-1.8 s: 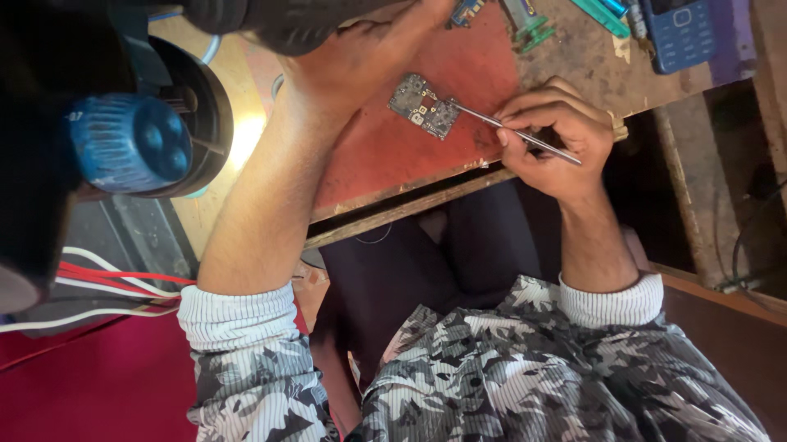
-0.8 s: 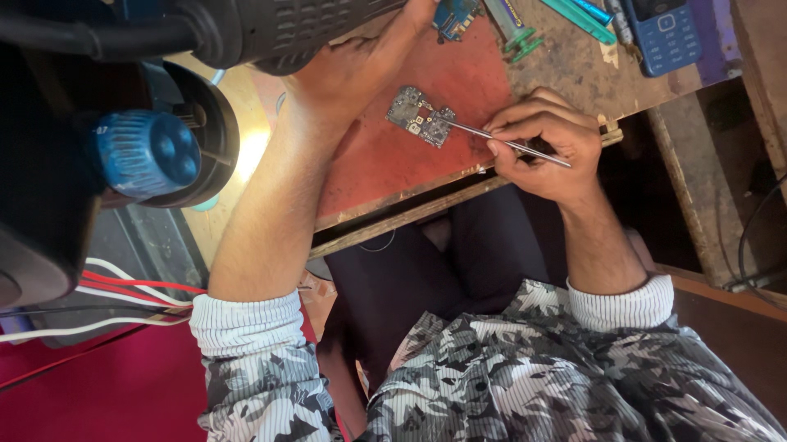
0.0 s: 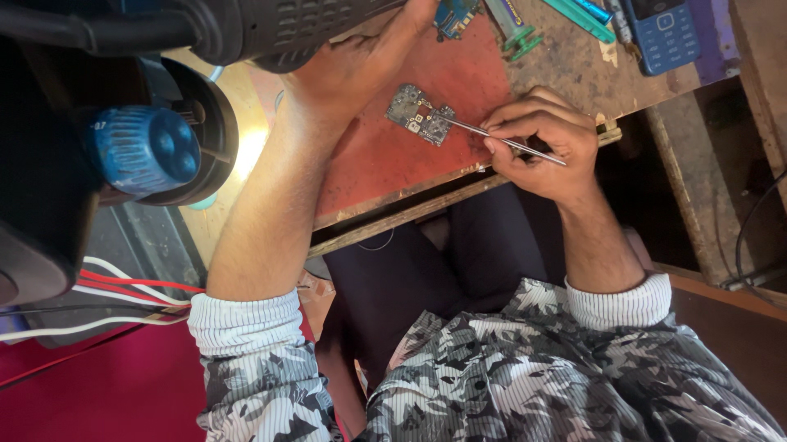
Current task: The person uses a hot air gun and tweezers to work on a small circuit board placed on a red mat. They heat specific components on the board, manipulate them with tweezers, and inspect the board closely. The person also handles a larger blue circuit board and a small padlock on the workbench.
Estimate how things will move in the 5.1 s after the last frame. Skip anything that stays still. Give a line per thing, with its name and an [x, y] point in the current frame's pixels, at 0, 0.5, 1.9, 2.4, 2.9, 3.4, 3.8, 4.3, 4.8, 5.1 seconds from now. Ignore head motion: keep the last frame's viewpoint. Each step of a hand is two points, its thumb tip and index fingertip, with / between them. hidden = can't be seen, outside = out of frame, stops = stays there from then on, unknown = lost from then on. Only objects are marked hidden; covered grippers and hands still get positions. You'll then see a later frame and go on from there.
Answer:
black hot air gun: [301, 25] [302, 26] [418, 121] [468, 203] [592, 235] [717, 149] [594, 190] [273, 340] hidden hidden
metal tweezers: [503, 141] [502, 140] [598, 99] [557, 255] [608, 270] [654, 283] [590, 309] [435, 382] [518, 264] [549, 256]
left hand: outside/[414, 2] outside/[410, 6] [522, 63]/[450, 20] [557, 142]/[497, 170] [575, 209]/[634, 235] [439, 312]/[450, 294] [521, 404]/[488, 301] outside/[360, 371] outside outside
right hand: [486, 140]/[498, 133] [486, 140]/[498, 134] [590, 135]/[581, 110] [517, 323]/[529, 227] [605, 377]/[537, 285] [607, 258]/[649, 206] [533, 320]/[570, 273] outside/[422, 394] [482, 311]/[488, 276] [512, 288]/[522, 260]

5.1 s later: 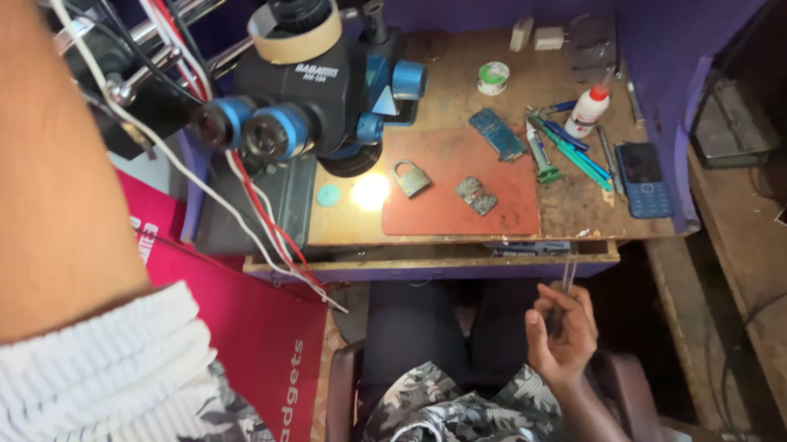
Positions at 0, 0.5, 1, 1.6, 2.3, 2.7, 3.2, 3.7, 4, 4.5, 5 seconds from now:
metal tweezers: [566, 289] [604, 288] [606, 263] [575, 223] [601, 194] [612, 202] [589, 208] [562, 207] [575, 203] [573, 200] [541, 205]
small grey circuit board: [476, 195] [476, 195] [476, 195] [476, 195] [476, 195] [506, 190] [505, 187] [503, 186] [501, 186] [486, 193] [478, 195]
left hand: [243, 320]/[217, 267] [409, 309]/[397, 267] [469, 322]/[462, 281] [475, 282]/[471, 246] [454, 193]/[461, 157] [488, 206]/[495, 158] [489, 204]/[483, 171] [489, 204]/[480, 172] [480, 196]/[476, 176] [451, 196]/[467, 175] [433, 182]/[451, 165]
right hand: [531, 307]/[544, 288] [568, 305]/[583, 287] [575, 284]/[584, 266] [574, 225]/[571, 211] [603, 194]/[607, 169] [594, 187]/[608, 178] [569, 202]/[572, 190] [544, 206]/[544, 192] [555, 195]/[555, 184] [555, 196]/[554, 186] [520, 205]/[518, 191]

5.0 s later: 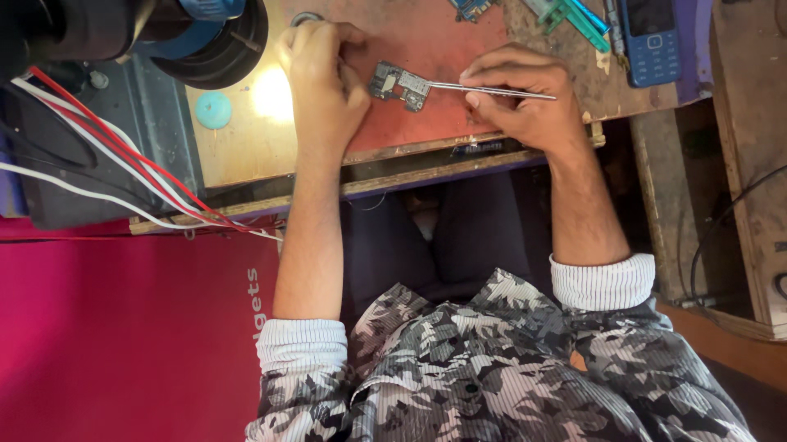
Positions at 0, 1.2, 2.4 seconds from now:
metal tweezers: [487, 90] [521, 67] [517, 67]
small grey circuit board: [400, 86] [405, 82] [413, 75]
left hand: [342, 72]/[360, 43] [377, 92]/[388, 50] [388, 96]/[385, 49]
right hand: [460, 92]/[455, 72] [495, 59]/[494, 31] [492, 58]/[489, 37]

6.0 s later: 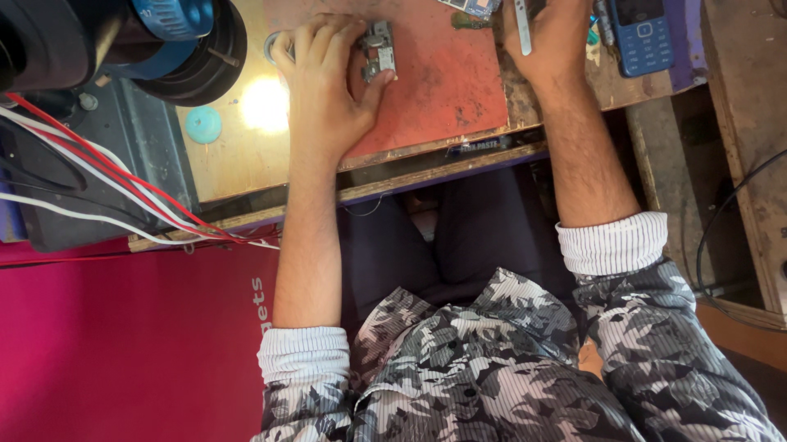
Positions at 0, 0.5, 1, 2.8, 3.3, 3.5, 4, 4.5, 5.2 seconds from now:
metal tweezers: hidden hidden [528, 19] hidden hidden hidden [538, 50] [538, 50] hidden
small grey circuit board: [378, 50] [368, 41] [366, 11] [370, 16] stops
long blue circuit board: hidden hidden [441, 38] [424, 43] [416, 51] [416, 50] [415, 43] stops
left hand: [387, 79]/[361, 30] [388, 77]/[351, 20] [383, 80]/[364, 25] [395, 89]/[381, 36] [405, 97]/[389, 56] [404, 91]/[392, 59] [405, 85]/[396, 60] [400, 86]/[400, 57] [407, 82]/[402, 57]

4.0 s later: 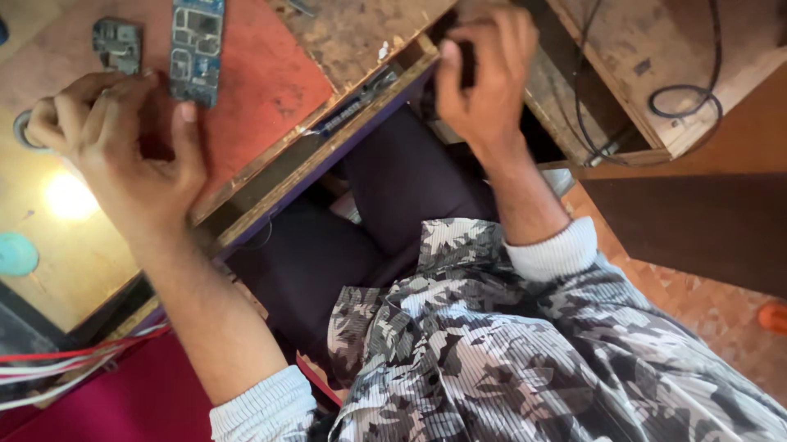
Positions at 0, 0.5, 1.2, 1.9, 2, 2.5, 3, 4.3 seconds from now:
bunch of spare circuit boards: hidden hidden hidden [550, 76] [543, 66] [522, 73] [467, 115] [422, 161]
left hand: [186, 120]/[158, 98] [183, 121]/[161, 93] [184, 116]/[157, 94] [178, 113]/[150, 91] [176, 113]/[149, 88] [149, 151]/[138, 144] [406, 184]/[358, 136] [415, 191]/[399, 166]
right hand: [444, 43]/[461, 27] [538, 26]/[559, 19] [552, 63]/[560, 59] [546, 78]/[557, 60] [548, 82]/[557, 61] [528, 99]/[562, 73] [479, 136]/[523, 93] [446, 183]/[472, 132]

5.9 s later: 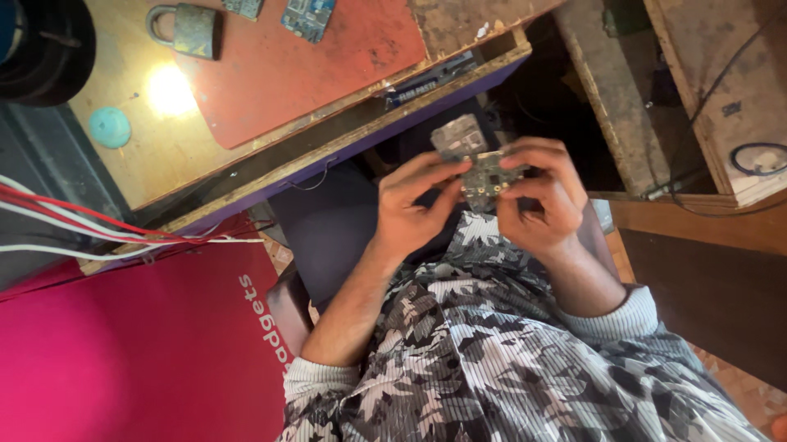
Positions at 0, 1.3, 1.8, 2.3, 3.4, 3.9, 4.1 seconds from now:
small grey circuit board: [242, 7] hidden outside outside [461, 215] [594, 141] hidden
long blue circuit board: [309, 17] [309, 17] outside [319, 31] [461, 192] [601, 119] [627, 103]
bunch of spare circuit boards: [480, 166] [494, 127] [494, 137] [479, 109] [319, 30] stops
right hand: [501, 176]/[512, 184] [496, 135]/[508, 137] [498, 144]/[512, 146] [483, 119]/[502, 125] outside [653, 134]/[660, 122] [649, 148]/[671, 113]

